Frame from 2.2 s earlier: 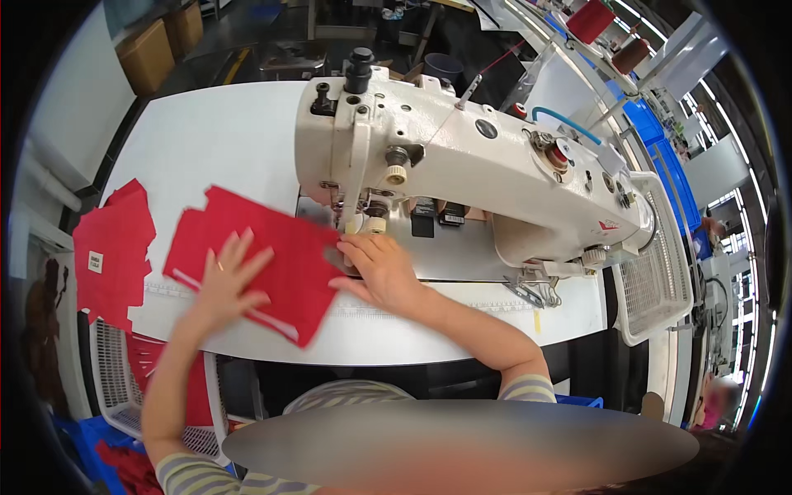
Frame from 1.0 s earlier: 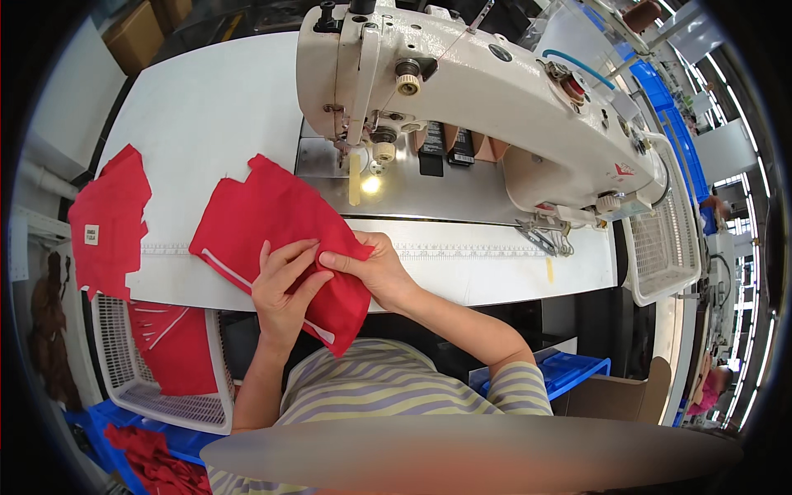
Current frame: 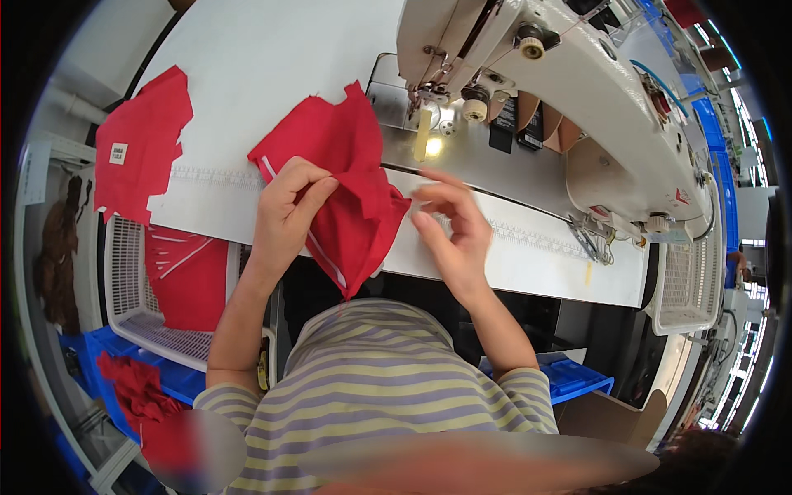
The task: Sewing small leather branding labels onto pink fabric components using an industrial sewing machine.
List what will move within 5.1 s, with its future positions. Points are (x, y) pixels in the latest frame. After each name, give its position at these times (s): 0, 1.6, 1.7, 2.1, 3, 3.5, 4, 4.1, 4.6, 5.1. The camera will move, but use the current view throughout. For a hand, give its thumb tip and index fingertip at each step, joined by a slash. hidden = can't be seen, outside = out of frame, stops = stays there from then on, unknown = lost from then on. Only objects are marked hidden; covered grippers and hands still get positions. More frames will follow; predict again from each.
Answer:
red sewn fabric pouch with white trim: (337, 186) (326, 198) (326, 199) (327, 201) (253, 165) (319, 146) (331, 131) (331, 129) (321, 112) (327, 91)
left hand: (332, 185)/(329, 183) (352, 201)/(353, 191) (351, 202)/(352, 191) (337, 200)/(339, 198) (330, 133)/(334, 127) (400, 114)/(397, 106) (405, 107)/(407, 87) (406, 106)/(410, 85) (381, 157)/(395, 144) (387, 134)/(397, 123)
right hand: (413, 212)/(418, 200) (391, 228)/(398, 222) (394, 225)/(399, 221) (403, 223)/(401, 217) (349, 206)/(337, 181) (411, 187)/(404, 167) (412, 169)/(408, 152) (411, 167)/(406, 151) (423, 176)/(409, 158) (431, 152)/(416, 137)

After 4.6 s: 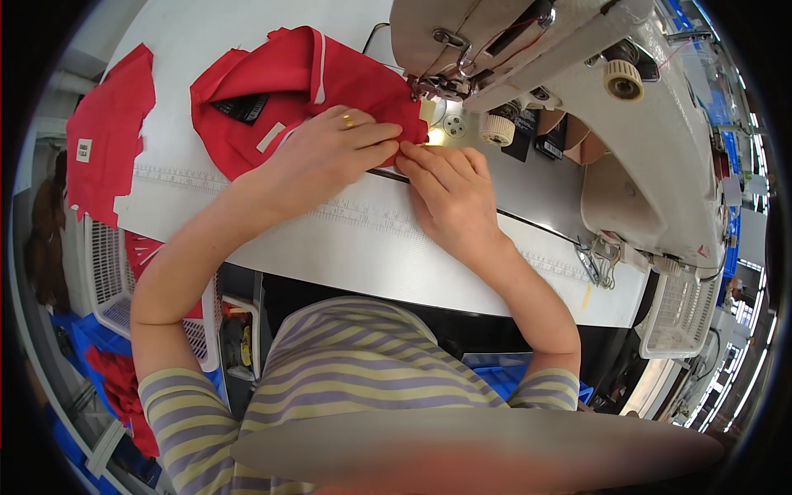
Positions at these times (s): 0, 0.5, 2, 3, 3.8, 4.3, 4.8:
red sewn fabric pouch with white trim: (297, 99) (306, 71) (298, 153) (295, 205) (282, 204) (278, 210) (281, 212)
left hand: (368, 157)/(387, 141) (378, 127)/(392, 112) (329, 246)/(350, 216) (325, 211)/(316, 196) (305, 215)/(307, 197) (306, 217)/(310, 200) (307, 227)/(304, 220)
right hand: (418, 180)/(402, 160) (431, 151)/(413, 132) (382, 195)/(365, 190) (383, 253)/(417, 236) (356, 255)/(375, 241) (372, 257)/(372, 239) (373, 249)/(379, 240)

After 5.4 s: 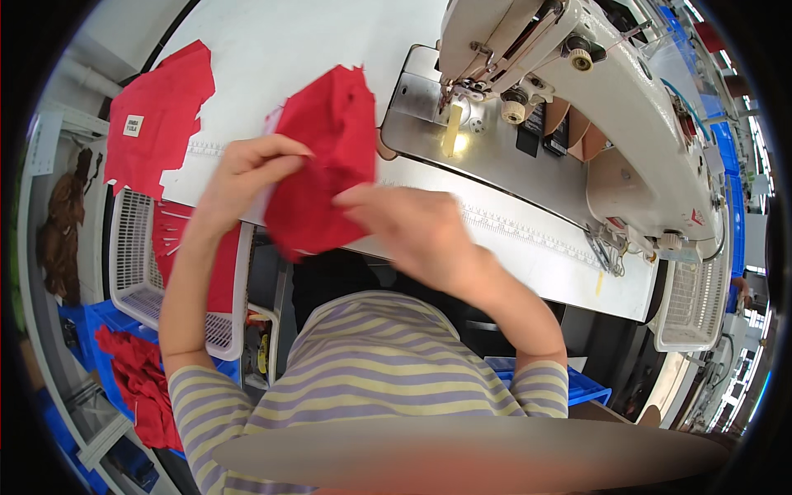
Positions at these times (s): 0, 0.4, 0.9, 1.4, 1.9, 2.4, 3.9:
red sewn fabric pouch with white trim: (322, 161) (259, 128) (354, 122) (373, 107) (365, 84) (368, 74) (320, 165)
left hand: (283, 162)/(292, 160) (340, 124)/(341, 120) (425, 116)/(417, 106) (436, 102)/(439, 83) (417, 131)/(424, 118) (422, 121)/(434, 111) (277, 173)/(289, 160)
right hand: (363, 218)/(352, 196) (351, 204)/(335, 173) (432, 184)/(428, 161) (441, 159)/(437, 145) (444, 171)/(438, 155) (462, 157)/(450, 143) (363, 165)/(359, 153)

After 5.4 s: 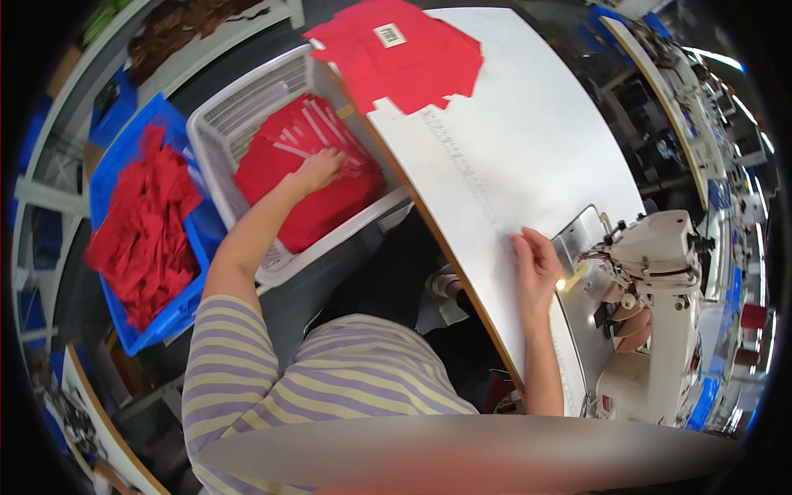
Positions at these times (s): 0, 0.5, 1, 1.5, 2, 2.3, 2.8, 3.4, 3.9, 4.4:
red fabric panel with white brand label: (396, 52) (401, 61) (406, 86) (470, 205) (471, 208) (472, 209) (460, 213) (454, 212) (454, 212) (465, 209)
red fabric panel with white strip: (309, 192) (301, 191) (298, 190) (297, 191) (300, 190) (302, 170) (276, 149) (246, 150) (220, 167) (284, 177)
left hand: (339, 171)/(341, 164) (328, 190)/(332, 183) (326, 180)/(334, 173) (334, 175)/(339, 167) (351, 184)/(355, 177) (288, 120)/(293, 118) (283, 102)/(288, 105) (269, 120)/(272, 126) (242, 114)/(248, 112) (257, 90)/(274, 92)
right hand: (520, 240)/(521, 228) (420, 126)/(433, 109) (464, 118)/(476, 117) (543, 228)/(544, 225) (554, 231)/(549, 227) (558, 236)/(550, 230) (544, 233)/(534, 228) (539, 235)/(530, 231) (536, 235)/(527, 229) (551, 219)/(564, 200)

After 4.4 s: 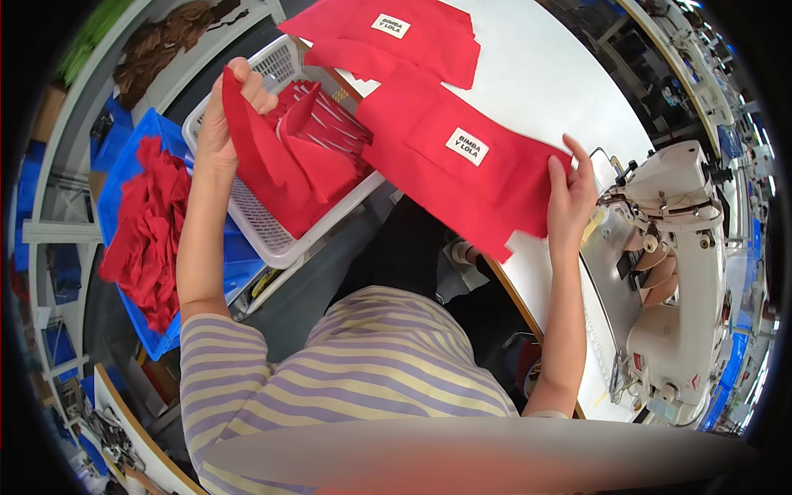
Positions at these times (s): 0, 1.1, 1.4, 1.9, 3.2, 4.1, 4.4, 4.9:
red fabric panel with white brand label: (460, 161) (448, 195) (552, 283) (542, 307) (552, 305) (539, 307) (540, 310) (546, 310)
red fabric panel with white strip: (266, 155) (371, 214) (484, 296) (506, 298) (533, 296) (520, 297) (522, 298) (529, 296)
left hand: (224, 79)/(242, 78) (353, 210)/(365, 199) (528, 291)/(535, 284) (534, 260)/(544, 257) (549, 274)/(556, 263) (533, 291)/(558, 265) (540, 280)/(546, 274) (545, 266)/(546, 270)
right hand: (552, 159)/(563, 138) (521, 180)/(539, 122) (570, 241)/(570, 233) (556, 269)/(554, 255) (560, 289)/(566, 283) (545, 297)/(550, 291) (552, 295)/(553, 289) (561, 287)/(558, 285)

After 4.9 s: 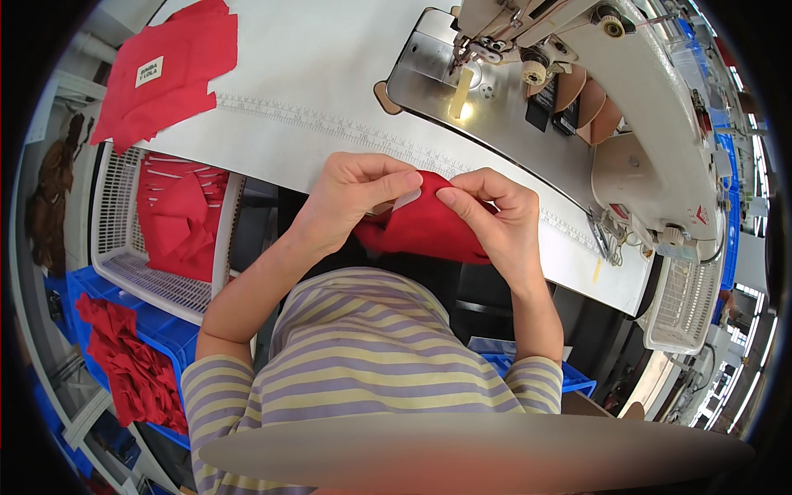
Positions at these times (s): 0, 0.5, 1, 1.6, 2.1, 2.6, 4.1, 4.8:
red fabric panel with white brand label: (443, 229) (442, 229) (440, 227) (424, 222) (424, 226) (423, 226) (308, 50) (307, 50)
red fabric panel with white strip: (411, 225) (410, 228) (406, 224) (399, 223) (396, 225) (393, 227) (368, 126) (373, 127)
left hand: (411, 180)/(420, 182) (410, 184)/(418, 176) (405, 178)/(411, 174) (403, 191)/(408, 186) (390, 193)/(395, 190) (394, 191)/(400, 187) (449, 85)/(438, 81) (437, 75)/(436, 73)
right hand: (445, 193)/(442, 191) (442, 198)/(441, 192) (460, 199)/(466, 189) (429, 227)/(433, 213) (431, 214)/(427, 208) (431, 209)/(429, 207) (448, 125)/(449, 107) (454, 117)/(457, 108)

